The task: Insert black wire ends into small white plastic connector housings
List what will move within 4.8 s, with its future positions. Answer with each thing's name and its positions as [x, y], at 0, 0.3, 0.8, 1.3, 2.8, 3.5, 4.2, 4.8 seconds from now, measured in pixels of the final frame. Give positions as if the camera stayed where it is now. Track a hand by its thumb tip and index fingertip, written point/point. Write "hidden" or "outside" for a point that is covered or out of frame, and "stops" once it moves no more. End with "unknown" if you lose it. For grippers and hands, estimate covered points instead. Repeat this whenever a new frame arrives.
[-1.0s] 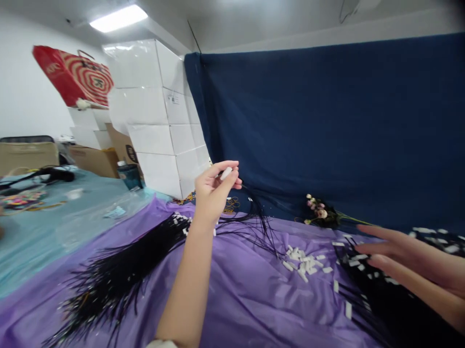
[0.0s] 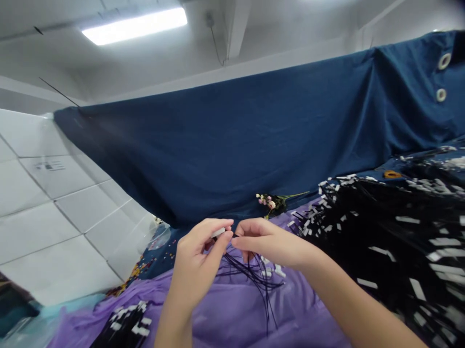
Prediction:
bundle of black wires with white ends: [246, 263] [246, 261] [248, 235] [248, 233] [244, 221] [228, 265] [228, 265] [229, 254]
left hand: [228, 232]/[234, 226] [228, 233]/[232, 219] [236, 239]/[232, 221] [220, 237]/[226, 224] [223, 224]/[217, 241] [228, 223]/[231, 228] [199, 223]/[195, 228] [189, 228]/[186, 233]
right hand: [230, 243]/[243, 247] [236, 234]/[248, 242] [247, 217]/[268, 231] [249, 220]/[272, 231] [270, 213]/[281, 217] [243, 237]/[242, 226] [265, 246]/[265, 242] [272, 211]/[271, 207]

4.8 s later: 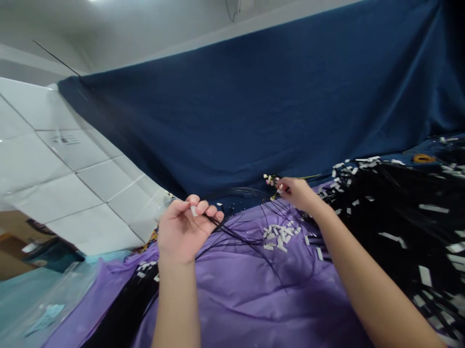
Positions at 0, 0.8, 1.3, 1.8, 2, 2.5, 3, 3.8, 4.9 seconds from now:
bundle of black wires with white ends: [231, 230] [248, 250] [236, 226] [231, 233] [231, 232] [236, 241] [236, 241] [233, 245] [222, 218]
small white plastic connector housing: [281, 187] [240, 205] [216, 199] [199, 199] [204, 200] [226, 212] [226, 208] [211, 194] [221, 182]
left hand: [192, 204]/[188, 208] [240, 205]/[243, 217] [219, 199]/[228, 208] [203, 201]/[211, 209] [209, 202]/[217, 209] [228, 216]/[229, 230] [224, 200]/[231, 214] [211, 185]/[217, 201] [221, 177]/[224, 187]
right hand: [278, 191]/[277, 187] [244, 209]/[242, 188] [234, 226]/[243, 231] [230, 226]/[253, 241] [230, 226]/[240, 236] [233, 216]/[220, 214] [234, 214]/[226, 210] [225, 229]/[229, 243] [242, 182]/[241, 187]

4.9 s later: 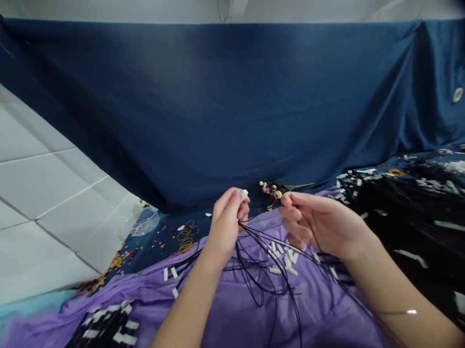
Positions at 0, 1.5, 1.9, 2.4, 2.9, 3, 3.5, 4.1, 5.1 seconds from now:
bundle of black wires with white ends: [258, 256] [258, 258] [259, 258] [261, 258] [261, 257] [261, 257] [262, 256] [262, 257] [268, 266]
small white plastic connector housing: [244, 194] [250, 198] [252, 199] [252, 199] [250, 198] [251, 198] [251, 198] [252, 199] [281, 225]
left hand: [245, 188]/[247, 202] [249, 191]/[250, 207] [249, 193]/[250, 209] [248, 195]/[249, 210] [246, 194]/[249, 209] [246, 194]/[249, 209] [246, 194]/[249, 209] [249, 193]/[251, 208] [278, 214]/[283, 234]
right hand: [291, 198]/[289, 206] [263, 232]/[270, 241] [264, 235]/[272, 246] [266, 232]/[276, 245] [268, 227]/[287, 241] [269, 224]/[288, 238] [289, 188]/[284, 194] [281, 229]/[258, 212] [274, 226]/[271, 203]

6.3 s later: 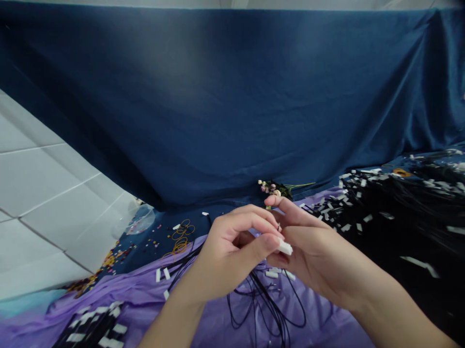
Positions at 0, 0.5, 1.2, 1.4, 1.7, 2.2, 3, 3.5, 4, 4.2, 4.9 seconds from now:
bundle of black wires with white ends: [262, 290] [258, 290] [253, 268] [253, 266] [254, 271] [256, 271] [258, 275] stops
small white plastic connector housing: [284, 247] [268, 243] [248, 208] [241, 198] [244, 202] [248, 202] [255, 209] [258, 218] [258, 218] [258, 220] [256, 203]
left hand: [281, 236]/[288, 248] [262, 233]/[271, 240] [239, 204]/[247, 209] [234, 190]/[237, 216] [243, 192]/[246, 215] [245, 194]/[244, 221] [257, 199]/[260, 212] [262, 209]/[257, 223] [263, 207]/[258, 223] [264, 208]/[259, 225] [264, 203]/[262, 222]
right hand: [271, 238]/[266, 204] [267, 239]/[267, 213] [273, 222]/[288, 195] [270, 225]/[285, 195] [265, 225]/[280, 196] [264, 222]/[280, 192] [282, 215]/[282, 194] [284, 211]/[276, 194] [283, 211]/[278, 201] [285, 213]/[278, 202] [282, 206]/[281, 192]

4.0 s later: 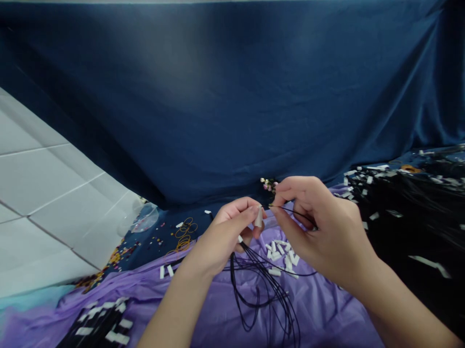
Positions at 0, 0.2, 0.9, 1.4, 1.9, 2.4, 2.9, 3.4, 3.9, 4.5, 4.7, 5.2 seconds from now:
bundle of black wires with white ends: [260, 273] [260, 273] [262, 275] [258, 269] [249, 268] [257, 264] stops
small white plastic connector housing: [259, 217] [259, 219] [257, 201] [243, 192] [236, 190] [236, 189] [235, 189] [239, 191] [241, 192] [245, 194] [245, 193] [251, 196]
left hand: [264, 205]/[259, 222] [265, 206]/[260, 223] [264, 201]/[263, 220] [249, 192]/[251, 207] [242, 189]/[246, 202] [243, 189]/[245, 202] [244, 189]/[244, 202] [245, 191]/[246, 205] [247, 192]/[249, 207] [248, 193]/[252, 209] [248, 192]/[252, 209] [253, 198]/[260, 203]
right hand: [285, 209]/[279, 198] [286, 211]/[279, 199] [284, 204]/[283, 189] [275, 217]/[278, 212] [256, 245]/[251, 242] [254, 227]/[257, 219] [311, 162]/[312, 161] [360, 145]/[374, 141] [278, 203]/[284, 184] [280, 201]/[287, 185] [280, 202]/[285, 186] [279, 199]/[292, 183]

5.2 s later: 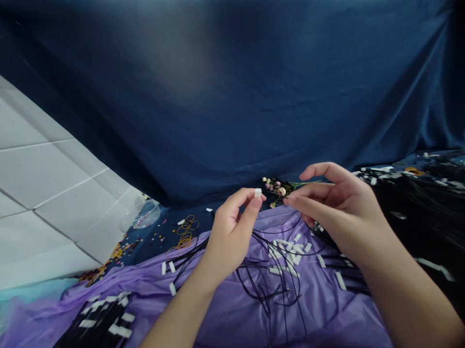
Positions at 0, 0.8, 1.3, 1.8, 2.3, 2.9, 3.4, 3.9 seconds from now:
bundle of black wires with white ends: [265, 258] [267, 263] [269, 262] [270, 262] [269, 264] [271, 266] [261, 250] [260, 251]
small white plastic connector housing: [258, 193] [260, 201] [260, 199] [260, 201] [265, 203] [266, 204] [237, 186] [239, 189]
left hand: [261, 196]/[267, 201] [267, 198]/[270, 216] [265, 191]/[269, 206] [266, 192]/[264, 207] [272, 196]/[264, 217] [275, 201]/[267, 216] [242, 181]/[240, 194] [243, 180]/[244, 192]
right hand: [289, 197]/[301, 181] [288, 202]/[299, 185] [290, 206]/[302, 192] [290, 204]/[292, 197] [292, 204]/[287, 207] [289, 207]/[289, 216] [279, 233]/[269, 224] [269, 228]/[262, 219]

